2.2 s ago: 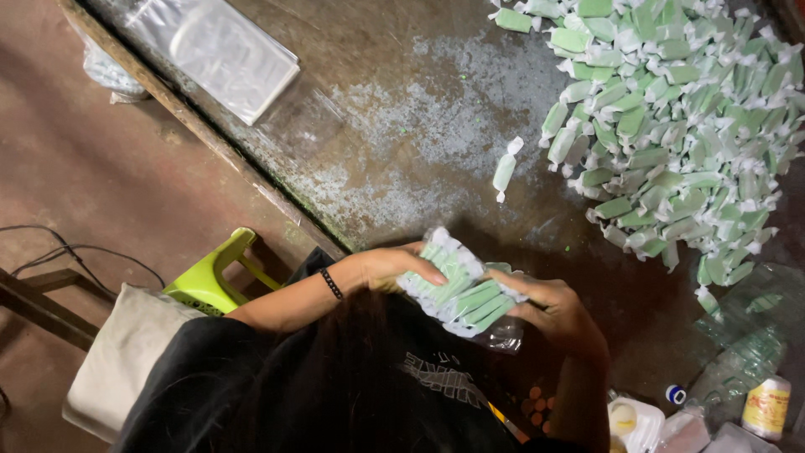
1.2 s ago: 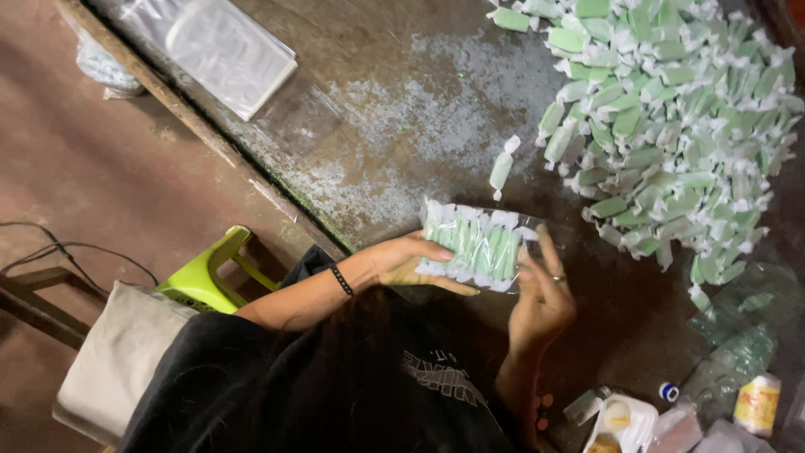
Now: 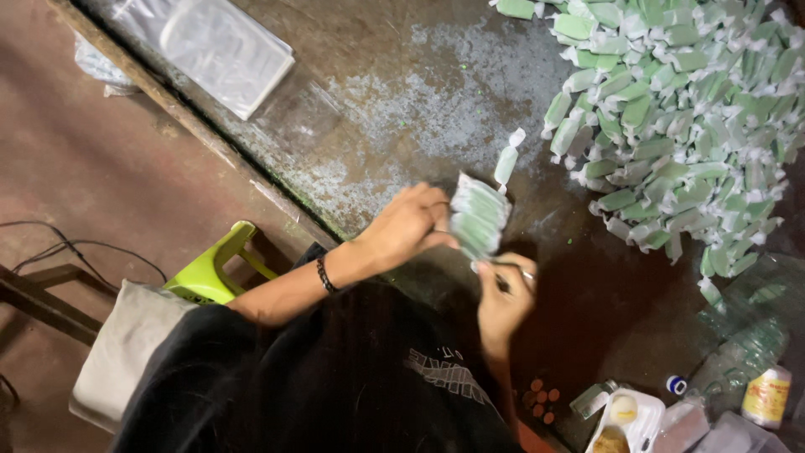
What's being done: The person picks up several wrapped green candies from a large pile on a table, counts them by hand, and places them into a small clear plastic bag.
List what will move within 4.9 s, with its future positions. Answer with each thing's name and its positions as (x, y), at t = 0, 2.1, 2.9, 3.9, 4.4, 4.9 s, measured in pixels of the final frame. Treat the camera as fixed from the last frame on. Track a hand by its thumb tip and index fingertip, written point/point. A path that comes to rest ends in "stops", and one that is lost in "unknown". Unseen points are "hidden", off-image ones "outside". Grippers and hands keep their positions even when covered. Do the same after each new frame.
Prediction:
small clear plastic bag: hidden hidden (363, 160) (325, 149) (328, 151) (324, 136)
bunch of wrapped green candies: hidden hidden hidden (510, 151) (541, 126) (524, 149)
single wrapped green candy: (507, 162) (507, 162) (507, 162) (514, 142) hidden hidden
left hand: (460, 249)/(440, 233) outside (345, 143)/(396, 162) (261, 138)/(277, 166) (291, 150)/(272, 170) (289, 150)/(296, 126)

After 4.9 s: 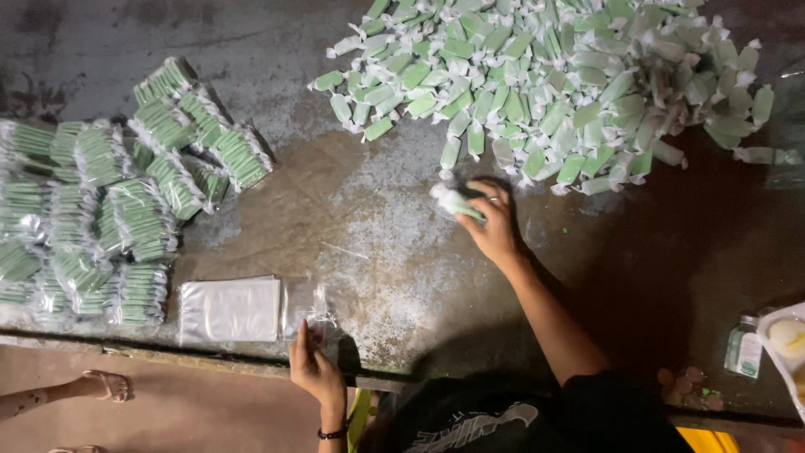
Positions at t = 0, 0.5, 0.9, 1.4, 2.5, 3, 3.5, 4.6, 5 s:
small clear plastic bag: (322, 312) (323, 306) (318, 305) (337, 312) (395, 279) (415, 302) (417, 267) (406, 272) (411, 267)
bunch of wrapped green candies: (458, 203) (436, 213) (422, 165) (453, 262) (459, 300) (471, 298) (479, 271) (509, 257) (514, 255)
left hand: (307, 340)/(299, 323) (312, 333)/(304, 325) (322, 331)/(317, 335) (322, 320)/(314, 306) (442, 301)/(443, 286) (456, 311)/(468, 272) (419, 283)/(424, 266) (416, 274)/(405, 265) (411, 269)/(406, 267)
right hand: (457, 211)/(466, 204) (443, 228)/(440, 204) (422, 182)/(431, 167) (464, 274)/(458, 252) (456, 310)/(461, 293) (463, 301)/(473, 282) (476, 286)/(493, 266) (502, 270)/(524, 253) (503, 269)/(526, 253)

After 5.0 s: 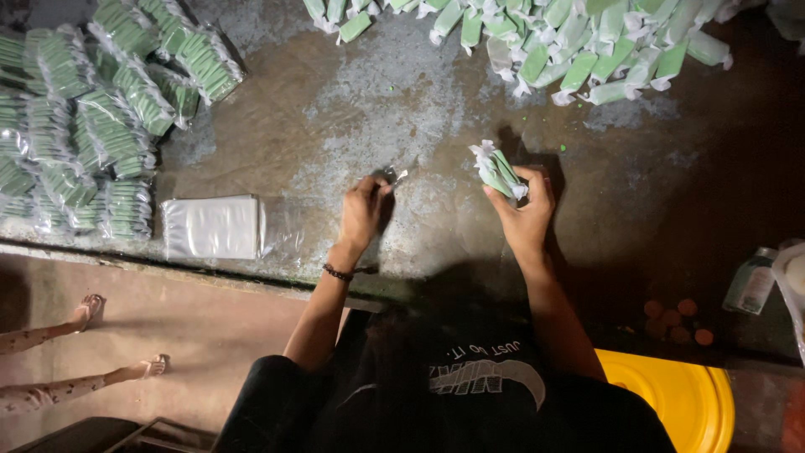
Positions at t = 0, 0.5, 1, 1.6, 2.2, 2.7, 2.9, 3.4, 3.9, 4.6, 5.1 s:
small clear plastic bag: (392, 186) (396, 194) (398, 185) (397, 187) (399, 184) (397, 185) (398, 182) (402, 188) (395, 190) (402, 197) (381, 203)
bunch of wrapped green candies: (499, 171) (486, 176) (486, 177) (484, 176) (485, 176) (477, 180) (452, 196) (431, 215) (434, 208) (437, 215) (439, 219)
left hand: (391, 188)/(386, 187) (397, 195)/(395, 181) (400, 195)/(390, 156) (401, 189)/(391, 167) (402, 183)/(390, 182) (394, 180)/(390, 177) (390, 183)/(390, 181) (396, 192)/(389, 180) (396, 201)/(399, 194) (404, 213)/(410, 185) (432, 238)/(435, 200)
right hand: (487, 187)/(513, 169) (476, 192)/(501, 171) (475, 192)/(500, 172) (475, 194)/(500, 173) (475, 193)/(500, 173) (470, 196)/(491, 177) (451, 208)/(468, 189) (438, 228)/(441, 207) (443, 223)/(448, 202) (433, 231)/(442, 205) (438, 231)/(442, 207)

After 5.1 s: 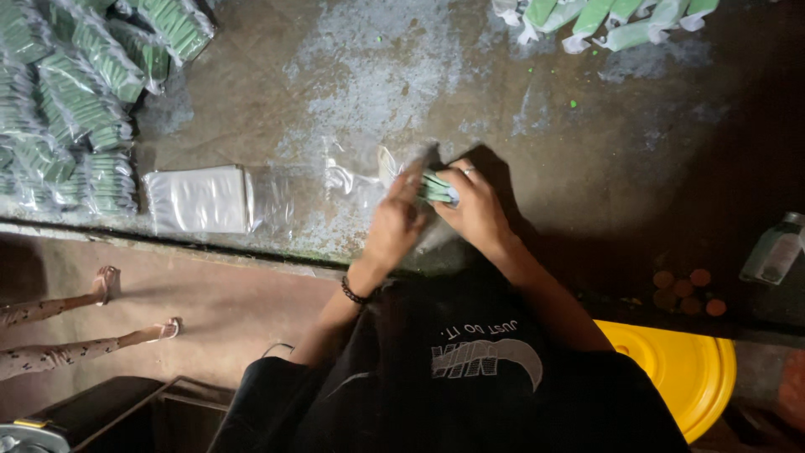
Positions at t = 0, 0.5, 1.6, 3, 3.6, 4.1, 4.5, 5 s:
small clear plastic bag: (371, 174) (418, 179) (418, 188) (431, 188) (430, 207) (428, 201) (436, 193) (434, 203)
bunch of wrapped green candies: (435, 189) (421, 181) (414, 189) (424, 191) (414, 214) (411, 203) (415, 195) (408, 205)
left hand: (427, 210)/(430, 168) (445, 219)/(459, 174) (404, 209)/(402, 182) (395, 168)/(400, 176) (407, 176)/(408, 218) (422, 180)/(423, 194) (427, 188)/(420, 176) (412, 200)/(422, 194)
right hand: (434, 201)/(437, 176) (451, 187)/(450, 178) (423, 203)/(418, 173) (432, 207)/(429, 177) (423, 229)/(417, 199) (431, 201)/(429, 166) (433, 195)/(431, 181) (461, 201)/(454, 189)

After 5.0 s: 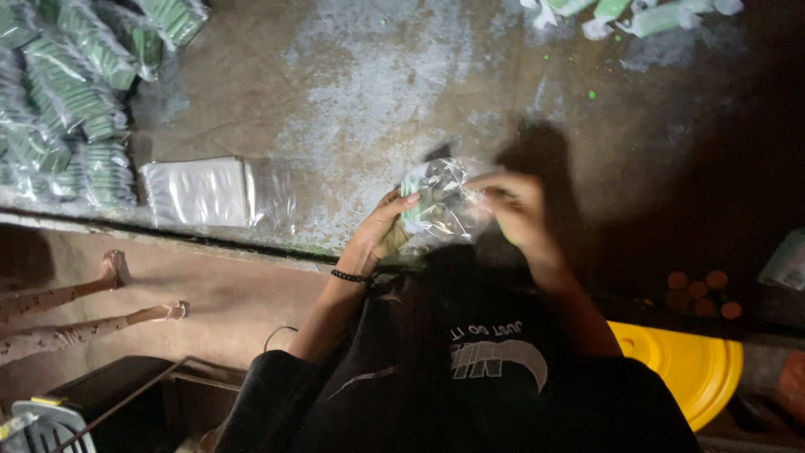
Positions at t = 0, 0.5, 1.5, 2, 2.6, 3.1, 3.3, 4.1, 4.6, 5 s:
small clear plastic bag: (440, 199) (354, 210) (290, 245) (289, 246) (294, 246) (297, 242) (294, 242) (476, 131) (442, 178) (462, 208)
bunch of wrapped green candies: (413, 199) (356, 216) (300, 247) (297, 246) (303, 245) (303, 243) (301, 243) (440, 153) (403, 187) (415, 205)
bunch of wrapped green candies: hidden hidden (512, 147) (494, 165) (487, 121) (443, 191) (400, 227) (463, 194) (558, 157) (561, 179)
left hand: (417, 194)/(427, 187) (357, 202)/(362, 198) (291, 227)/(299, 219) (293, 229)/(299, 217) (292, 230)/(305, 216) (286, 236)/(309, 213) (284, 232)/(307, 212) (443, 135)/(450, 132) (406, 182)/(420, 171) (419, 214)/(436, 190)
right hand: (469, 200)/(461, 187) (548, 28)/(557, 23) (549, 122)/(537, 102) (493, 176)/(485, 167) (498, 137)/(487, 123) (439, 203)/(450, 180) (401, 241)/(406, 222) (465, 205)/(471, 170) (538, 188)/(565, 156) (552, 204)/(576, 168)

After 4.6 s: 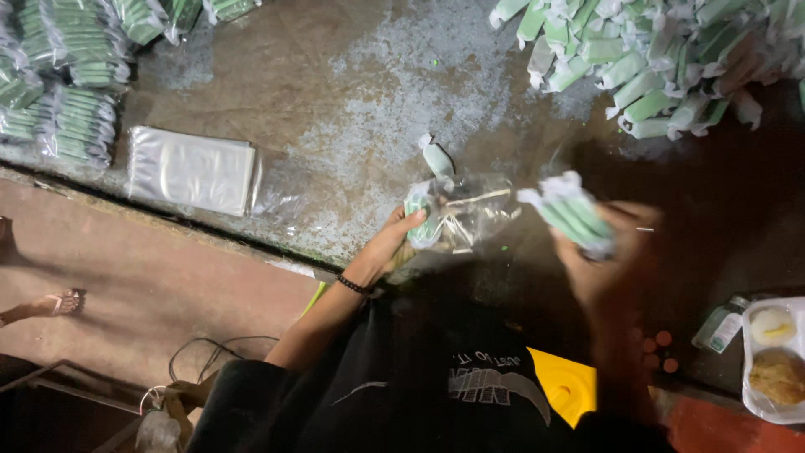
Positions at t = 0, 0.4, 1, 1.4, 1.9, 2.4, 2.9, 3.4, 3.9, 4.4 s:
small clear plastic bag: (459, 214) (473, 244) (472, 251) (479, 247) (500, 266) (498, 262) (491, 265) (498, 270) (386, 263) (309, 281)
bunch of wrapped green candies: (421, 214) (429, 233) (433, 238) (433, 236) (465, 248) hidden hidden hidden hidden hidden
bunch of wrapped green candies: (572, 216) (595, 234) (536, 287) (600, 275) (506, 282) (502, 269) (483, 277) (496, 273) hidden hidden
single wrapped green candy: (438, 160) (438, 160) (438, 160) (438, 160) (438, 160) (438, 160) (438, 160) (438, 160) (438, 160) (543, 96)
left hand: (429, 211)/(436, 203) (436, 242)/(448, 224) (442, 252)/(452, 222) (443, 247)/(451, 220) (477, 273)/(484, 244) (498, 278)/(501, 250) (488, 266)/(492, 233) (484, 265)/(492, 243) (412, 244)/(436, 235) (310, 248)/(329, 235)
right hand: (549, 239)/(579, 217) (581, 253)/(611, 227) (542, 301)/(555, 273) (586, 294)/(623, 273) (506, 301)/(513, 265) (511, 299)/(511, 240) (500, 282)/(495, 250) (520, 276)/(516, 239) (478, 170)/(480, 154) (526, 106)/(538, 87)

